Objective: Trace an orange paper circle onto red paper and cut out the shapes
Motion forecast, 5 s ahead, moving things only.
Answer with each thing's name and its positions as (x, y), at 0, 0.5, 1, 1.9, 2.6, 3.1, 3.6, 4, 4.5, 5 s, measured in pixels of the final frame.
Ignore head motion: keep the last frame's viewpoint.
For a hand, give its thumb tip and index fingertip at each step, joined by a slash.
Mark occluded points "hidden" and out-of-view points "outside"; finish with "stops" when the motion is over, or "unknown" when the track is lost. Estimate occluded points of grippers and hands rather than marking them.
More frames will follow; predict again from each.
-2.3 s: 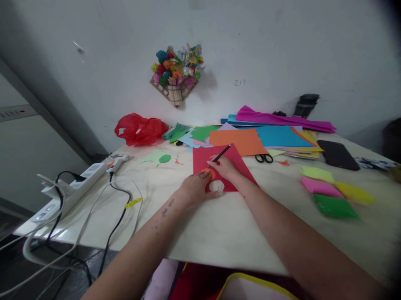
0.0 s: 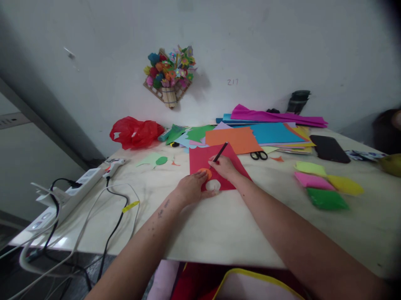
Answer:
black pen: (219, 154) (219, 154) (219, 153) (217, 153) (211, 156) (209, 157) (209, 157) (211, 156) (212, 156) (214, 154)
right hand: (209, 162)/(209, 163) (210, 162)/(210, 163) (211, 162)/(210, 163) (209, 164)/(209, 166) (198, 163)/(202, 166) (197, 166)/(201, 166) (197, 165)/(201, 166) (199, 164)/(202, 166) (202, 163)/(204, 165) (200, 159)/(201, 163)

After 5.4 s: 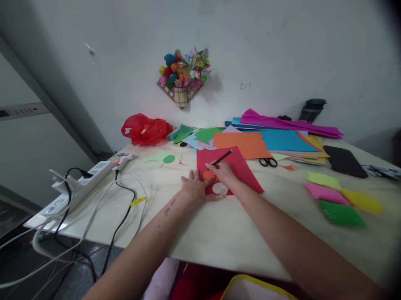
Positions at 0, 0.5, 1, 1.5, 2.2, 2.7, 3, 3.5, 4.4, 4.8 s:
right hand: (207, 164)/(208, 168) (205, 166)/(207, 169) (204, 167)/(207, 171) (204, 167)/(207, 172) (204, 168)/(206, 172) (205, 169)/(207, 174) (205, 170)/(207, 174) (205, 171)/(206, 173) (207, 172)/(208, 174) (209, 172)/(209, 173)

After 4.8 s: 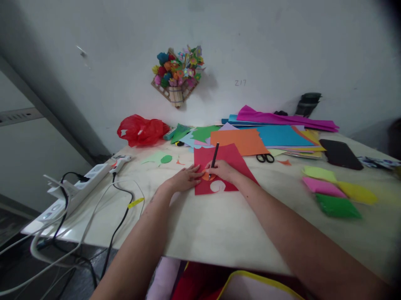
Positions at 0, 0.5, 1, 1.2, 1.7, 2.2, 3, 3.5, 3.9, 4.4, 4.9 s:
black pen: (214, 157) (216, 157) (220, 156) (219, 157) (217, 159) (215, 160) (215, 160) (216, 158) (217, 158) (220, 157) (222, 155)
right hand: (206, 171)/(206, 171) (209, 170)/(207, 168) (209, 167)/(210, 170) (208, 169)/(208, 172) (205, 172)/(204, 174) (203, 172)/(204, 174) (204, 173)/(204, 174) (205, 173)/(206, 175) (207, 172)/(208, 174) (212, 171)/(211, 171) (214, 170)/(213, 170)

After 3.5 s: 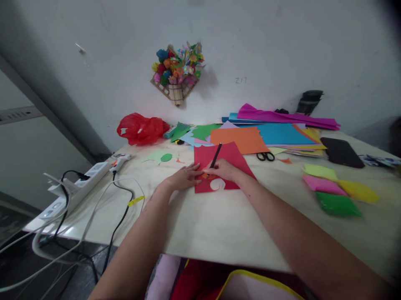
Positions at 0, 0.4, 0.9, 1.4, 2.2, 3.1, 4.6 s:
black pen: (216, 157) (217, 156) (220, 155) (222, 153) (231, 151) (242, 151) (220, 150)
orange paper circle: (208, 175) (208, 175) (208, 175) (208, 175) (209, 172) (205, 159) (204, 161)
right hand: (205, 171)/(206, 173) (207, 171)/(208, 172) (212, 169)/(211, 170) (214, 168)/(213, 168) (217, 156)/(217, 159) (230, 148)/(228, 147) (211, 147)/(210, 148)

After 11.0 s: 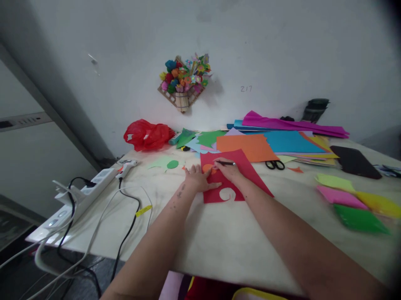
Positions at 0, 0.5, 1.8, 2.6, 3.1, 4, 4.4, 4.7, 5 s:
black pen: (226, 163) (224, 151) stops
left hand: (221, 186)/(210, 169) (220, 185)/(210, 170) (234, 185)/(216, 169) (232, 184)/(215, 169) (231, 184)/(215, 169) stops
right hand: (216, 163)/(213, 162) (214, 156)/(213, 160) (211, 157)/(212, 160) stops

